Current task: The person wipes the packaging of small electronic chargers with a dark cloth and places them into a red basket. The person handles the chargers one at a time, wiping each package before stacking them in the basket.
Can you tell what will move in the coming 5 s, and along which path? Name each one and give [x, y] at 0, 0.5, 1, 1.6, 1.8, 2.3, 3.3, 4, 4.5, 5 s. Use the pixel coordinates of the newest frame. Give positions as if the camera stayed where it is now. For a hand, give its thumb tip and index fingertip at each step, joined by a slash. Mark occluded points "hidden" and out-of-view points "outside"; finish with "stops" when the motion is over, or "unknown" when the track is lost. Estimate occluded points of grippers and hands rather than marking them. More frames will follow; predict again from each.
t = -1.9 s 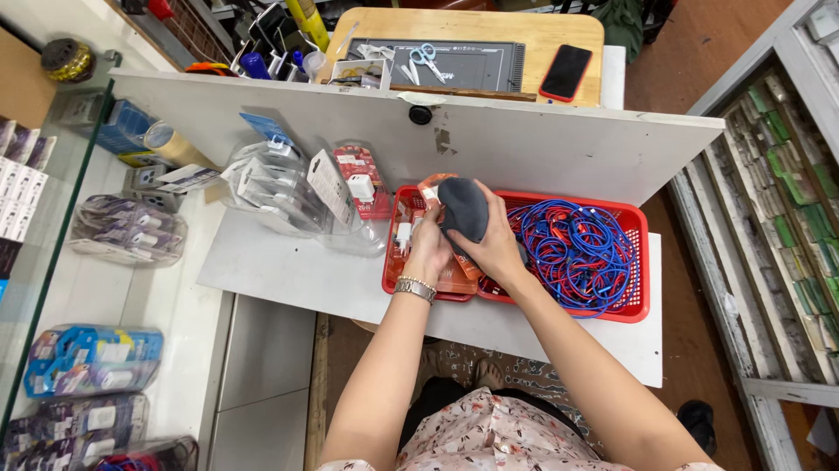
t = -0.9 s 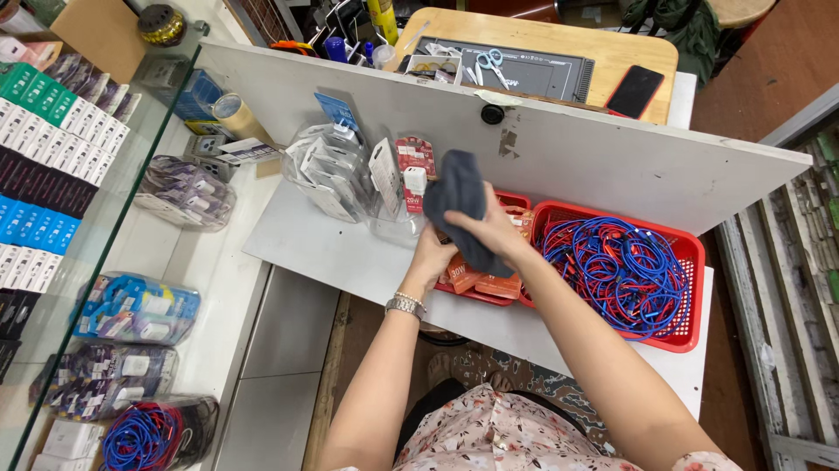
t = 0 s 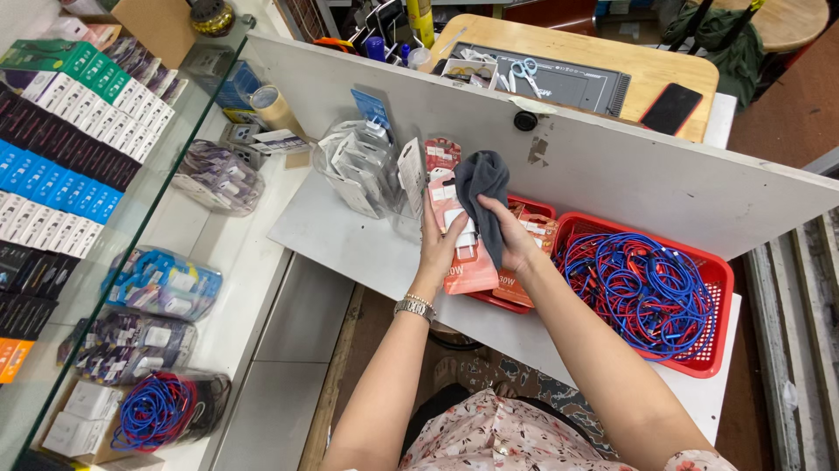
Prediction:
dark grey cloth: [482, 194] [499, 227] [551, 212] [538, 214] [538, 214] [538, 214] [553, 213] [546, 208] [550, 196] [565, 191]
orange charger package: [460, 235] [405, 212] [433, 211] [407, 165] [422, 170] [404, 152] [423, 173] stops
orange charger package: hidden hidden hidden hidden hidden hidden [492, 231] [526, 227] [516, 220] [511, 225]
left hand: [463, 216]/[427, 188] [413, 194]/[372, 190] [421, 193]/[408, 178] [381, 154]/[380, 135] [389, 151]/[386, 138] [393, 149]/[391, 151] [492, 235]/[483, 208] [541, 232]/[512, 190] [524, 227]/[513, 204] [521, 229]/[513, 210]
right hand: [483, 196]/[466, 197] [498, 228]/[496, 221] [484, 197]/[505, 170] [418, 149]/[428, 144] [436, 147]/[447, 149] [403, 154]/[410, 128] [552, 207]/[575, 177] [548, 207]/[562, 193] [548, 200]/[573, 183] [597, 179]/[599, 170]

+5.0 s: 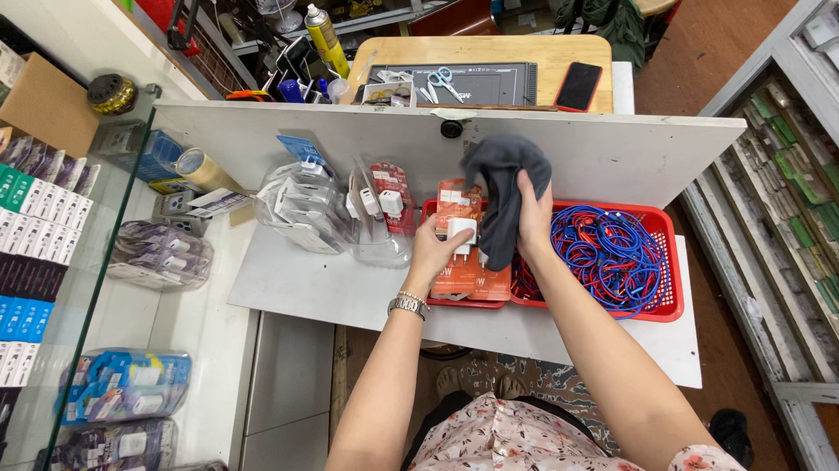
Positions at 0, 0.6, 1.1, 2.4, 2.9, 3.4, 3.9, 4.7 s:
dark grey cloth: [503, 187] [493, 204] [441, 209] [483, 188] [482, 229] [524, 237] [524, 237] [531, 224]
orange charger package: [460, 233] [465, 240] [416, 209] [467, 212] [417, 214] [435, 219] [353, 221] [376, 230]
left hand: [470, 235]/[459, 218] [475, 235]/[466, 215] [424, 199]/[424, 188] [466, 202]/[452, 195] [434, 202]/[404, 199] [438, 223]/[406, 199] [302, 203]/[310, 197] [413, 199]/[418, 201]
right hand: [525, 172]/[526, 162] [488, 193]/[496, 182] [437, 229]/[459, 195] [493, 177]/[465, 189] [486, 220]/[488, 213] [450, 181]/[445, 179] [346, 197]/[349, 197] [454, 180]/[462, 164]

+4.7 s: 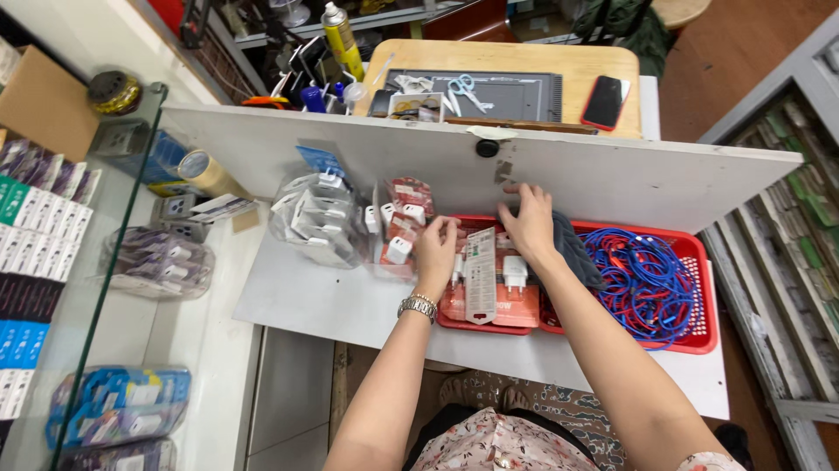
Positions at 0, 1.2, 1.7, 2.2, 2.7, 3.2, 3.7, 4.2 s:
dark grey cloth: [566, 249] [514, 242] [523, 234] [528, 226] [513, 249] [547, 255] [565, 250] [545, 244]
red charger package: [480, 275] [495, 271] [506, 264] [504, 282] [468, 230] [493, 243] [522, 270] [513, 289]
left hand: [455, 225]/[458, 226] [509, 266]/[508, 246] [514, 275]/[512, 250] [513, 271]/[515, 244] [473, 247]/[464, 221] [496, 241]/[483, 228] [541, 265]/[514, 215] [554, 288]/[531, 257]
right hand: [501, 207]/[509, 189] [527, 237]/[544, 218] [539, 230]/[550, 215] [540, 217]/[556, 206] [520, 259]/[522, 235] [551, 259]/[557, 237] [576, 261]/[579, 231] [546, 255]/[567, 218]

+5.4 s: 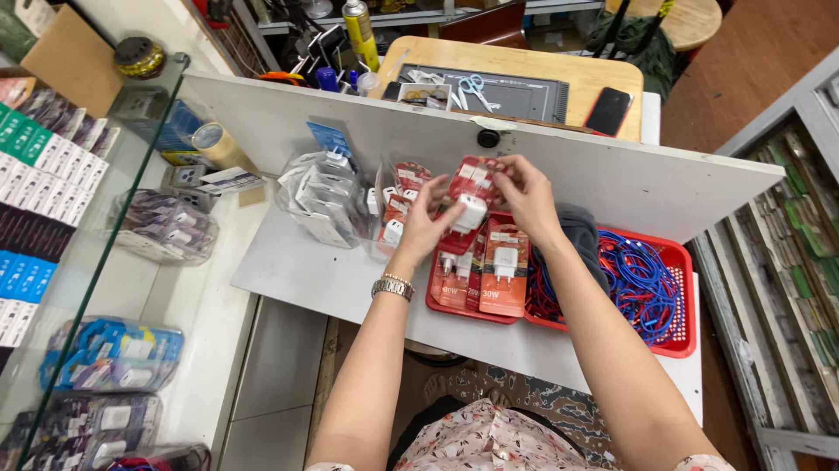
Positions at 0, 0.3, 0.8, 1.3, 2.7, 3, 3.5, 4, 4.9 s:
dark grey cloth: [579, 242] [579, 242] [579, 242] [579, 242] [535, 222] [524, 220] [523, 217] [511, 224] [521, 213]
orange charger package: [395, 228] [373, 197] [369, 197] hidden hidden hidden hidden hidden hidden
red charger package: [469, 207] [438, 160] [376, 182] [386, 188] [424, 218] stops
orange charger package: [505, 268] [505, 268] [505, 268] [505, 268] [519, 223] [504, 211] [488, 209] [475, 208] [493, 190]
left hand: [460, 209]/[446, 182] [393, 211]/[406, 193] [365, 218]/[366, 211] [379, 204]/[379, 193] [507, 214]/[492, 204] [503, 201]/[488, 190] [489, 194]/[472, 188] [476, 198]/[476, 195] [470, 192]/[496, 192]
right hand: [496, 174]/[492, 167] [484, 136]/[483, 129] [403, 161]/[402, 155] [415, 189]/[412, 174] [535, 208]/[543, 200] [526, 210]/[530, 198] [509, 247]/[536, 219] [504, 242]/[522, 221] [497, 237]/[523, 201]

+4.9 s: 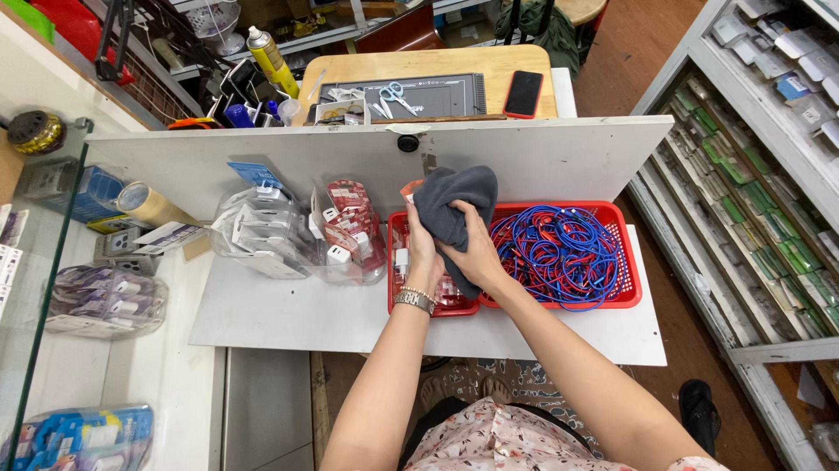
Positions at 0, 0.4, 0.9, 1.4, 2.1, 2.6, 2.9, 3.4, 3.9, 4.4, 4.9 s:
dark grey cloth: [456, 213] [465, 221] [472, 219] [477, 209] [459, 239] [487, 245] [499, 241] [492, 236] stops
orange charger package: [417, 199] [447, 208] [449, 237] [445, 249] [429, 225] [416, 225] [429, 228] [304, 212] [314, 243] [320, 259] [320, 259]
red charger package: hidden hidden hidden hidden hidden hidden hidden [413, 265] [413, 265] [413, 265] [444, 257]
left hand: [404, 203]/[432, 197] [436, 203]/[445, 202] [426, 216]/[433, 214] [415, 217]/[429, 216] [435, 216]/[425, 207] [419, 205]/[393, 199] [446, 222]/[403, 197] [250, 228]/[250, 216] [262, 235]/[287, 228] [334, 218]/[346, 217] [439, 253]/[421, 252]
right hand: [435, 242]/[452, 202] [453, 207]/[469, 200] [467, 206]/[481, 194] [470, 201]/[474, 197] [458, 207]/[440, 217] [496, 218]/[493, 217] [491, 212]/[512, 193] [310, 181]/[317, 178] [304, 245]/[307, 224] [363, 206]/[368, 200] [492, 252]/[503, 198]

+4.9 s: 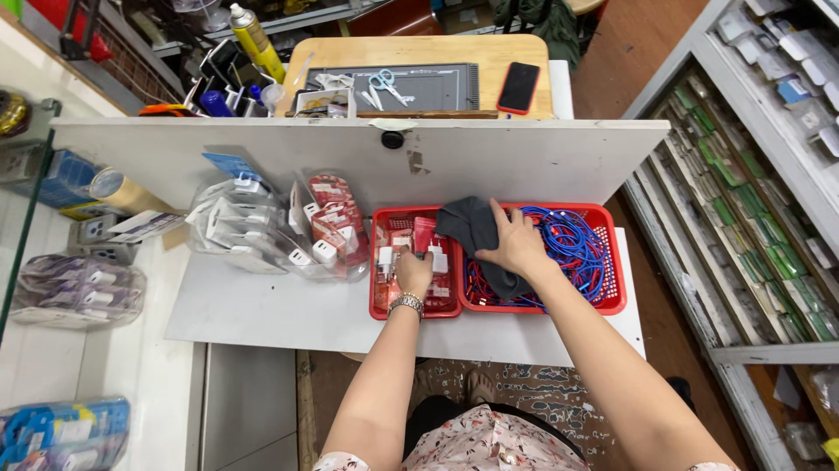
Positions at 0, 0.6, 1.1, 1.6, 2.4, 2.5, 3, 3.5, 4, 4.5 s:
dark grey cloth: [477, 238] [430, 231] [470, 216] [451, 238] [460, 209] [467, 202] [444, 222] [430, 235] [491, 221] [520, 234]
red charger package: [433, 259] [403, 220] [414, 233] [407, 233] [433, 263] [438, 269] [415, 256] [431, 284] [413, 273] [376, 241]
left hand: [428, 253]/[410, 252] [412, 238]/[416, 226] [397, 236]/[402, 220] [395, 238]/[398, 221] [443, 270]/[434, 239] [441, 273]/[437, 242] [391, 231]/[397, 234] [406, 234]/[432, 235] [403, 244]/[413, 232] [384, 242]/[351, 210]
right hand: [482, 258]/[495, 202] [418, 229]/[444, 201] [467, 207]/[477, 193] [442, 240]/[452, 211] [449, 211]/[467, 184] [457, 201]/[473, 179] [441, 243]/[456, 205] [423, 242]/[429, 216] [491, 233]/[504, 200] [398, 200]/[397, 191]

